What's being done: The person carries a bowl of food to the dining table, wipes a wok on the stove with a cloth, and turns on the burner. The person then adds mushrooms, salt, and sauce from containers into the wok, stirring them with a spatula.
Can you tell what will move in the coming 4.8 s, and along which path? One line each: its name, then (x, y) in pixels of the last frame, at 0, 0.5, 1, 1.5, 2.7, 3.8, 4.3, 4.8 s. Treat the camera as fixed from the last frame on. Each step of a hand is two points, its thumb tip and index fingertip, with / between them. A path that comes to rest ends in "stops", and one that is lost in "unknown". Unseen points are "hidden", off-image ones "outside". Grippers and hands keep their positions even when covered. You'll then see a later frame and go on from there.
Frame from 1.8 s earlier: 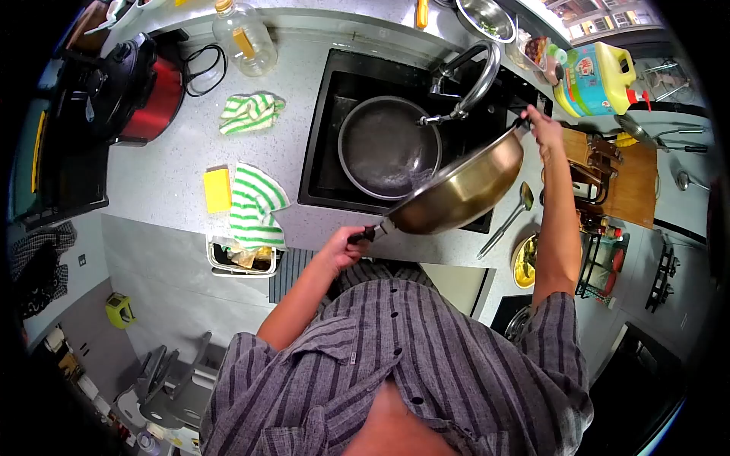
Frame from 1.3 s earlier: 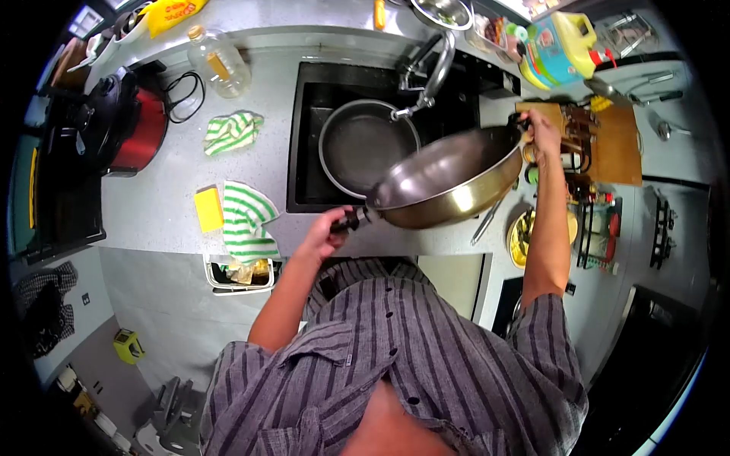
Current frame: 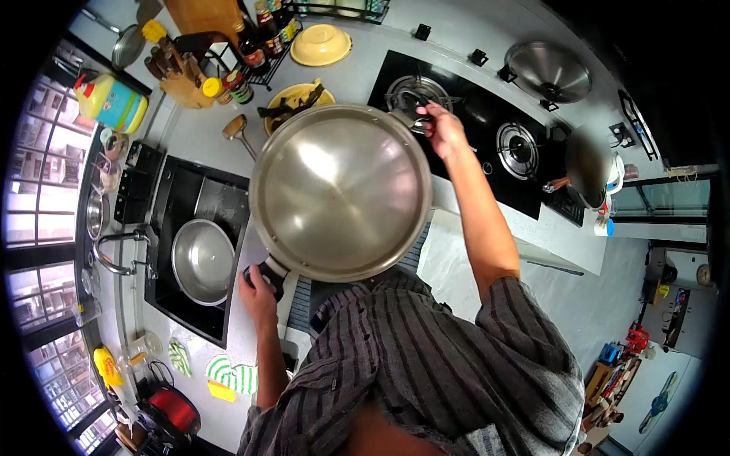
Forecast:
steel wok with black handles: (341, 192) (423, 109) (434, 96) (433, 91) (435, 84) stops
yellow bowl of kelp and tofu skin: (295, 106) (295, 106) (295, 106) (295, 106) (304, 121) (279, 114) (399, 141) (521, 272)
left hand: (253, 266)/(258, 273) (338, 141)/(333, 150) (360, 116)/(353, 125) (360, 107)/(353, 117) (266, 128)/(270, 128) (233, 118)/(231, 116) (349, 119)/(350, 110) (509, 245)/(510, 240)
right hand: (428, 106)/(424, 99) (498, 74)/(496, 78) (498, 71)/(497, 75) (496, 66)/(495, 70) (342, 125)/(346, 124) (329, 113)/(328, 114) (451, 171)/(447, 173) (536, 307)/(531, 305)

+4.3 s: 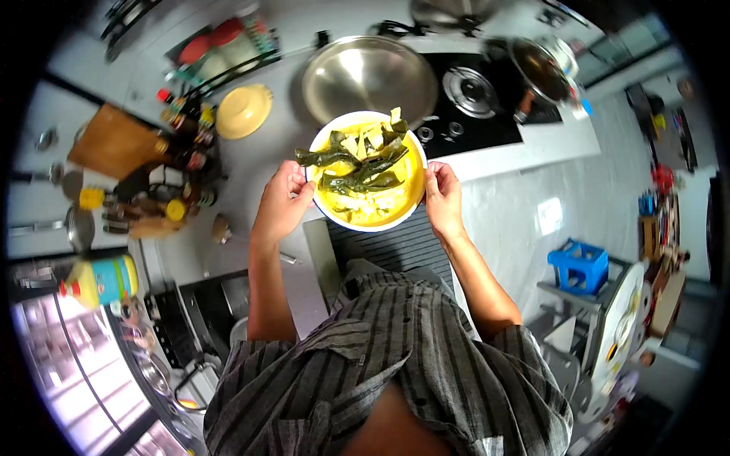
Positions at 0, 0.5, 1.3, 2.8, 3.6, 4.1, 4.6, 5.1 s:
yellow bowl of kelp and tofu skin: (366, 171) (560, 221) (624, 296) (622, 322) (622, 315) (624, 316) stops
left hand: (312, 183)/(308, 175) (512, 201)/(510, 197) (610, 268)/(611, 265) (619, 304)/(619, 300) (615, 296)/(616, 292) (620, 299)/(619, 296) (618, 299)/(619, 295) (620, 306)/(620, 302)
right hand: (427, 170)/(424, 172) (562, 232)/(557, 232) (608, 314)/(606, 313) (607, 336)/(607, 336) (612, 329)/(609, 330) (618, 332)/(616, 328) stops

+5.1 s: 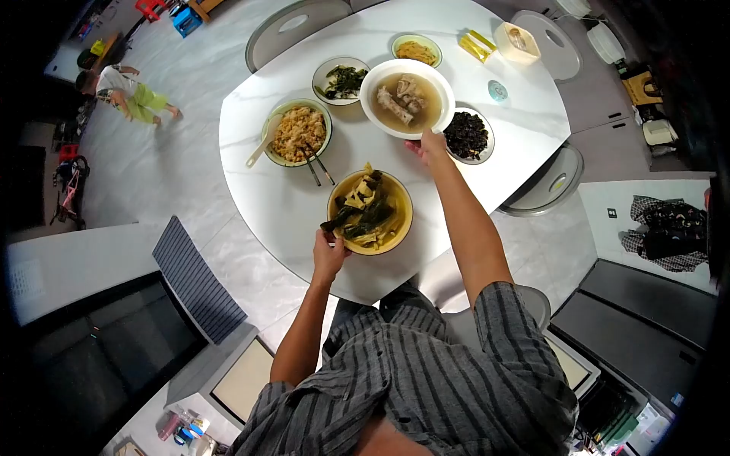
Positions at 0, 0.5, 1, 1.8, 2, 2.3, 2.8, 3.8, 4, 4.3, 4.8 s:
yellow bowl of kelp and tofu skin: (370, 211) (382, 183) (388, 171) (434, 176) (451, 172) (466, 148) (477, 118) stops
white plate of black mushrooms: (467, 135) (467, 135) (470, 137) (510, 156) (515, 162) (520, 172) (526, 171) (401, 263) (304, 341) (247, 370) (227, 437)
left hand: (341, 234)/(335, 233) (354, 207)/(347, 209) (362, 198)/(354, 194) (412, 198)/(404, 195) (431, 191)/(422, 187) (455, 169)/(450, 164) (464, 139)/(455, 136) (358, 282)/(365, 249) (285, 352)/(284, 326) (245, 386)/(239, 363) outside/(229, 446)
right hand: (423, 124)/(417, 127) (489, 150)/(493, 156) (480, 157)/(483, 154) (525, 186)/(524, 175) (534, 192)/(534, 180) (538, 201)/(538, 188) (541, 204)/(541, 189) (453, 278)/(454, 248) (364, 340)/(361, 316) (305, 366)/(296, 342) (250, 414)/(243, 403)

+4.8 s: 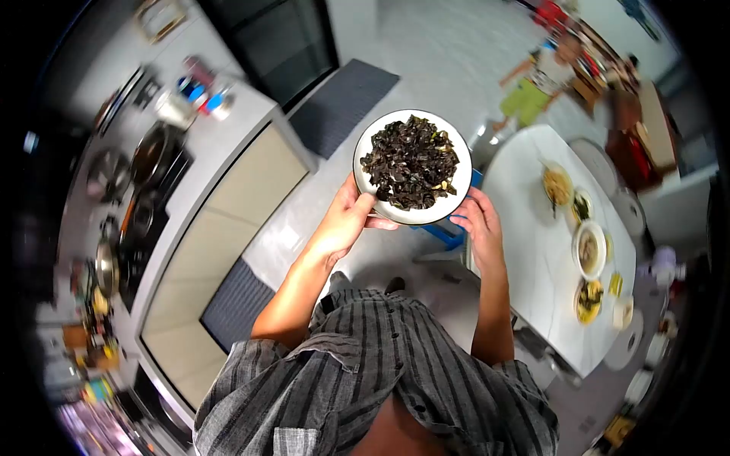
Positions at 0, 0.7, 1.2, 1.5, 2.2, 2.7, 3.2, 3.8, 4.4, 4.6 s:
white plate of black mushrooms: (412, 166) (167, 268) (137, 319) (138, 337) (133, 368) (130, 369) (135, 354) (137, 346) stops
metal spatula: hidden (134, 346) (134, 346) (134, 346) (134, 346) (132, 343) (128, 332) stops
left hand: (376, 191)/(382, 166) (167, 301)/(158, 281) (145, 339)/(143, 335) (146, 353)/(146, 350) (141, 380)/(139, 378) (136, 377)/(137, 378) (140, 360)/(141, 361) (141, 352)/(142, 355) (163, 398)/(165, 396) (198, 433)/(204, 438)
right hand: (470, 200)/(461, 190) (210, 244)/(209, 243) (149, 272)/(150, 276) (141, 286)/(143, 290) (144, 341)/(146, 338) (140, 344)/(140, 339) (130, 322)/(127, 317) (131, 337)/(130, 336) (139, 359)/(141, 361) (145, 371)/(146, 373)

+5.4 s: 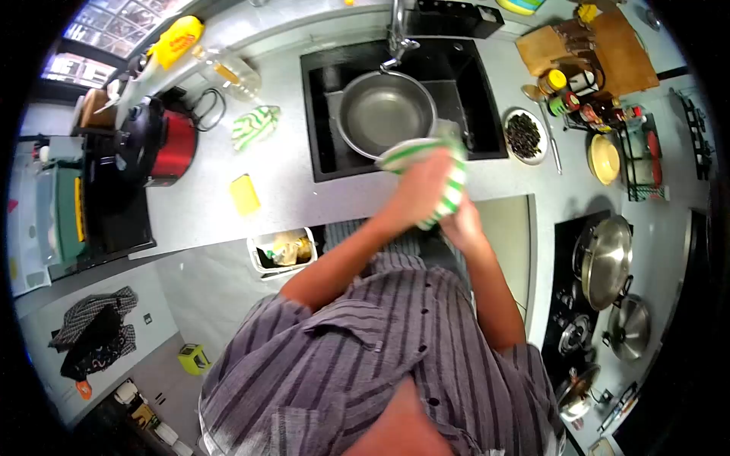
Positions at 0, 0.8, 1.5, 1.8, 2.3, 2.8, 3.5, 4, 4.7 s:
green and white striped cloth: (431, 173) (638, 293) (585, 273) (607, 258) (584, 261) (609, 239) (599, 248) (630, 251) (354, 180)
left hand: (447, 167)/(447, 162) (592, 235)/(582, 221) (584, 232)/(581, 228) (582, 233)/(580, 226) (584, 232)/(582, 227) (582, 232)/(582, 227) (583, 227)/(583, 220) (608, 224)/(602, 214) (361, 161)/(355, 167)
right hand: (459, 181)/(438, 171) (632, 286)/(632, 281) (582, 274)/(582, 272) (607, 253)/(609, 253) (587, 269)/(582, 271) (604, 233)/(602, 231) (597, 241)/(595, 245) (632, 267)/(636, 254) (524, 236)/(519, 224)

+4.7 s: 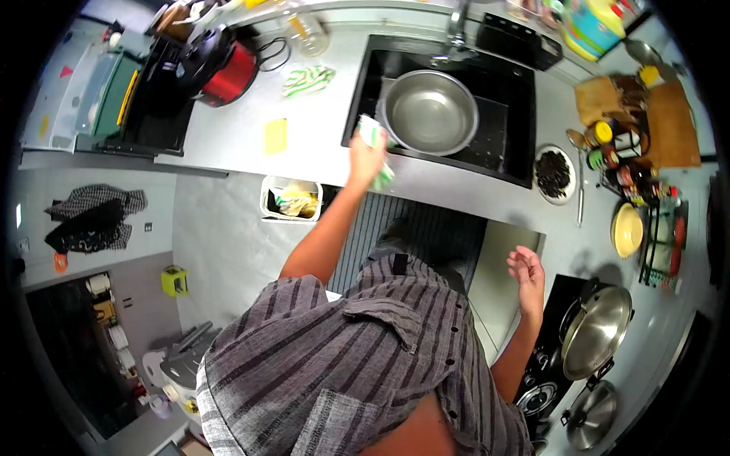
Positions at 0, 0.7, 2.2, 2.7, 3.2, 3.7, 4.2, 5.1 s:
green and white striped cloth: (374, 150) (305, 136) stops
left hand: (385, 133)/(379, 138) (419, 183)/(435, 174) (465, 253)/(473, 256) (462, 252)/(469, 255) (459, 251)/(465, 254) (457, 249)/(463, 252) (457, 251)/(463, 254) (504, 285)/(512, 285)
right hand: (519, 262)/(518, 248) (525, 345)/(521, 353) (543, 353)/(540, 368) (541, 355)/(542, 363) stops

